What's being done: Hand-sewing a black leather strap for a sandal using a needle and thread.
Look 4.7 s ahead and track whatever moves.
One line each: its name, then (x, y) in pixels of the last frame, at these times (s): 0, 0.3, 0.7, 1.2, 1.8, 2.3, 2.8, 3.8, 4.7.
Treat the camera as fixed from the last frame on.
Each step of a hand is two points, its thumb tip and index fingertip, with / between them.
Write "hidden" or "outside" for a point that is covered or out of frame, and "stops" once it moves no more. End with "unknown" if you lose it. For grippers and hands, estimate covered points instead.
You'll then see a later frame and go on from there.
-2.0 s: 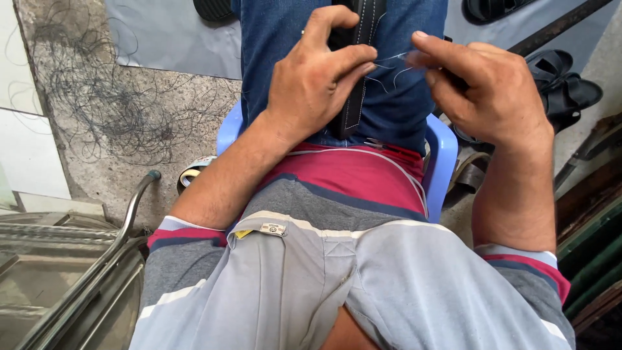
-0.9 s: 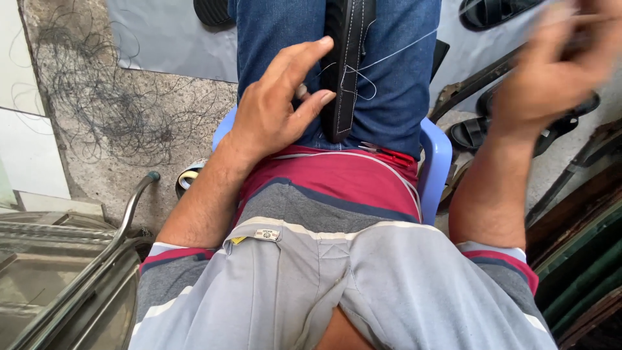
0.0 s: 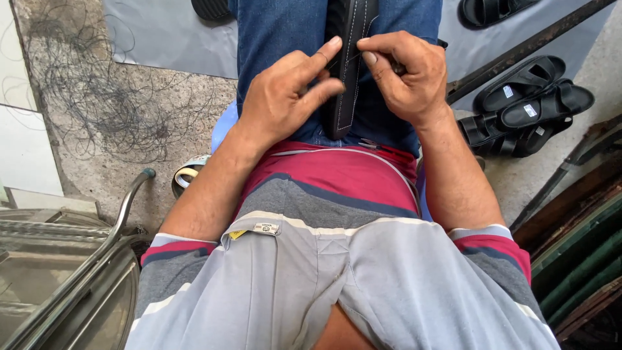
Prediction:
stitching awl needle: (396, 67) (398, 67) (362, 56) (356, 52) (357, 54) hidden hidden (348, 53) hidden
white sewing thread: (354, 58) (353, 59) (315, 61) (349, 59) hidden hidden hidden (326, 60) (366, 91)
left hand: (338, 88)/(337, 41) (318, 80)/(331, 49) (277, 46)/(271, 12) (339, 79)/(337, 26) (339, 80)/(339, 27) (346, 81)/(348, 17) (352, 82)/(346, 15) (314, 55)/(307, 30) (323, 65)/(363, 16)
right hand: (366, 52)/(362, 45) (368, 59)/(365, 49) (389, 66)/(364, 49) (390, 61)/(358, 47) (393, 62)/(358, 46) (388, 61)/(358, 47) (363, 46)/(357, 46) (364, 69)/(355, 38) (395, 82)/(359, 45)

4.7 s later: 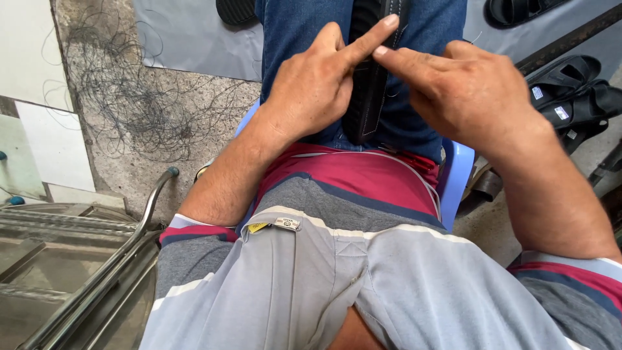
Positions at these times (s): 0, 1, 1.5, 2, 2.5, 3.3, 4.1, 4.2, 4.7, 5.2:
black sandal with white stitching: (373, 70) (375, 60) (376, 58) (378, 56) (375, 50) (374, 62) (370, 58) (369, 59) (369, 59) (374, 60)
stitching awl needle: hidden (403, 83) (394, 77) (406, 70) (420, 61) (419, 64) (382, 51) stops
white sewing thread: (389, 94) (375, 70) (367, 64) (398, 69) (384, 65) (362, 62) (381, 56) (379, 57) (357, 59) (352, 61)
left hand: (346, 68)/(389, 20) (371, 58)/(378, 49) (369, 90)/(373, 85) (344, 88)/(360, 57) (341, 120)/(355, 126) (350, 80)/(363, 40) (363, 74)/(366, 17) (362, 73)/(366, 17) (366, 73)/(371, 4) (380, 78)/(384, 3)
right hand: (419, 85)/(383, 48) (383, 78)/(393, 78) (390, 80)/(396, 81) outside (387, 55)/(388, 47) (386, 50)/(389, 43) (419, 57)/(388, 44) (419, 57)/(388, 43) (418, 60)/(388, 45) (413, 52)/(388, 47)

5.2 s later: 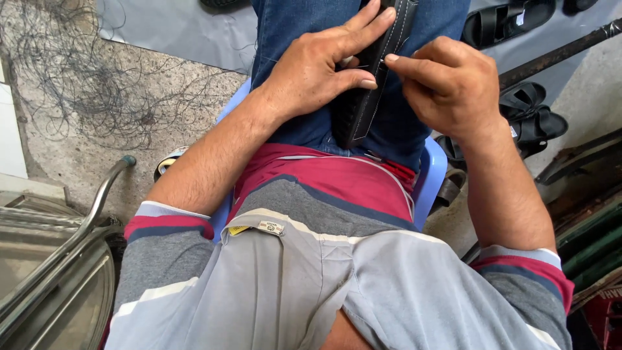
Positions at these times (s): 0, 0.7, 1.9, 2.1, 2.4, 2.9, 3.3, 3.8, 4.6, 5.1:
black sandal with white stitching: (374, 68) (372, 66) (381, 64) (387, 60) (387, 59) (380, 63) (380, 59) (371, 66) (375, 69) (377, 74)
stitching awl needle: (385, 61) (379, 53) (443, 52) (440, 71) (423, 75) (404, 84) (401, 112) (406, 99) (415, 77) (417, 80)
white sewing thread: (353, 67) (346, 69) (415, 62) (415, 72) (391, 68) (383, 76) (375, 90) (391, 78) (361, 76) (384, 67)
left hand: (375, 86)/(390, 13) (314, 83)/(318, 83) (390, 76)/(408, 21) (400, 68)/(407, 49) (387, 59)/(391, 54) (371, 92)/(376, 86) (364, 102)/(371, 96) (336, 85)/(349, 56) (352, 106)/(367, 68) (354, 84)/(372, 49)
right hand: (410, 64)/(389, 57) (404, 63)/(390, 49) (469, 76)/(454, 44) (440, 94)/(445, 42) (403, 76)/(403, 72) (389, 88)/(393, 88) (375, 110)/(378, 112) (489, 61)/(504, 35) (392, 59)/(397, 55) (392, 58)/(398, 54)

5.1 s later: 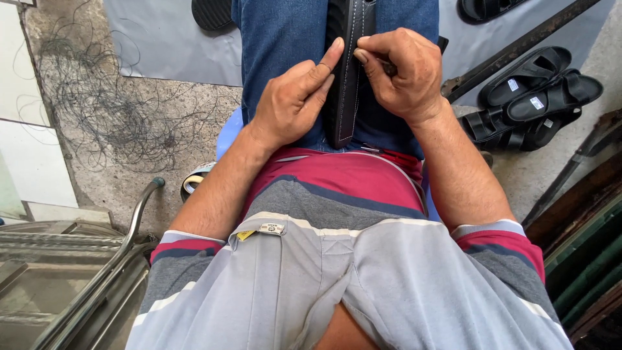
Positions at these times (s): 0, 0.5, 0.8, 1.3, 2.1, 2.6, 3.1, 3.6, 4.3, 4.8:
stitching awl needle: (387, 67) (387, 38) (355, 59) (356, 56) (354, 55) (356, 51) (346, 50) (347, 49) (347, 53) (422, 38)
white sewing thread: (354, 60) (309, 60) (348, 65) (353, 63) hidden hidden (333, 62) (329, 85) (338, 59) (386, 52)
left hand: (330, 82)/(338, 45) (212, 27)/(216, 26) (332, 76)/(332, 25) (343, 78)/(341, 24) (348, 78)/(345, 26) (354, 77)/(348, 21) (325, 67)/(321, 43) (298, 117)/(304, 114) (327, 69)/(345, 24) (348, 69)/(365, 14)
right hand: (358, 50)/(364, 46) (398, 69)/(387, 38) (389, 64)/(359, 51) (393, 62)/(358, 48) (386, 68)/(357, 47) (372, 47)/(361, 48) (370, 51)/(358, 44) (375, 50)/(351, 36) (378, 56)/(359, 36) (456, 53)/(429, 20)

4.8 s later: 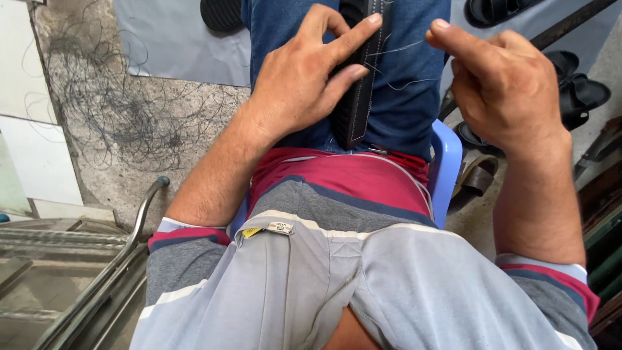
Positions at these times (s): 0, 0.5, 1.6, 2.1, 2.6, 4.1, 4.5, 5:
black sandal with white stitching: (360, 66) (364, 62) (371, 67) (372, 58) (399, 63) (381, 53) (384, 56) (386, 59)
stitching awl needle: (431, 41) (407, 54) (416, 80) (410, 63) (443, 67) (395, 53) stops
white sewing thread: (395, 54) (385, 60) (383, 82) (373, 76) (405, 56) (370, 51) (374, 58) (370, 62)
left hand: (357, 72)/(375, 16) (375, 63)/(376, 58) (347, 94)/(355, 49) (334, 91)/(338, 88) (392, 94)/(396, 40) (369, 69)/outside (376, 78)/(399, 1) (386, 85)/(403, 8)
right hand: (465, 56)/(439, 23) (388, 76)/(389, 46) (402, 77)/(413, 53) (399, 56)/(397, 46) (425, 53)/(426, 48) (429, 61)/(401, 46) (427, 60)/(403, 43) (422, 55)/(406, 47)

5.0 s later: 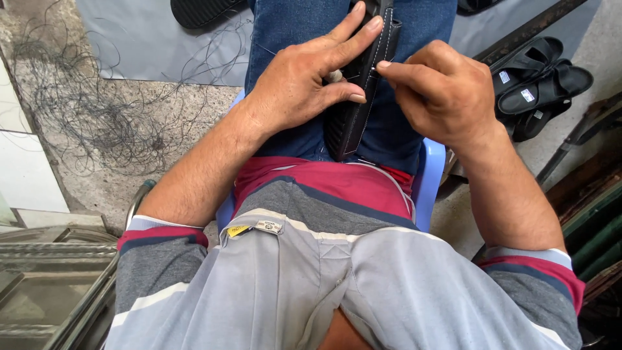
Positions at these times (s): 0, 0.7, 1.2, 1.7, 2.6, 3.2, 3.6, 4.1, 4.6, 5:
black sandal with white stitching: (362, 78) (360, 72) (365, 77) (370, 76) (375, 73) (366, 74) stops
stitching awl needle: (376, 69) (371, 65) (370, 66) (404, 65) (404, 84) (418, 75) (429, 68) (425, 61) (424, 67) (401, 70)
white sewing thread: (346, 80) (352, 74) (360, 77) (393, 75) (380, 77) (387, 79) (365, 78) (347, 60) (362, 73) (322, 67)
left hand: (364, 100)/(377, 25) (339, 80)/(337, 68) (344, 77)/(348, 58) (354, 80)/(393, 34) (367, 96)/(371, 90) (344, 90)/(355, 61) (338, 114)/(346, 114) (369, 115)/(364, 41) (331, 90)/(347, 48) (259, 29)/outside
right hand: (399, 71)/(382, 65) (395, 71)/(386, 58) (396, 76)/(382, 63) (450, 81)/(422, 51) (387, 76)/(399, 73) (563, 19)/(577, 22) (397, 59)/(402, 53) (390, 51)/(392, 44) (392, 62)/(393, 54) (433, 82)/(411, 60)

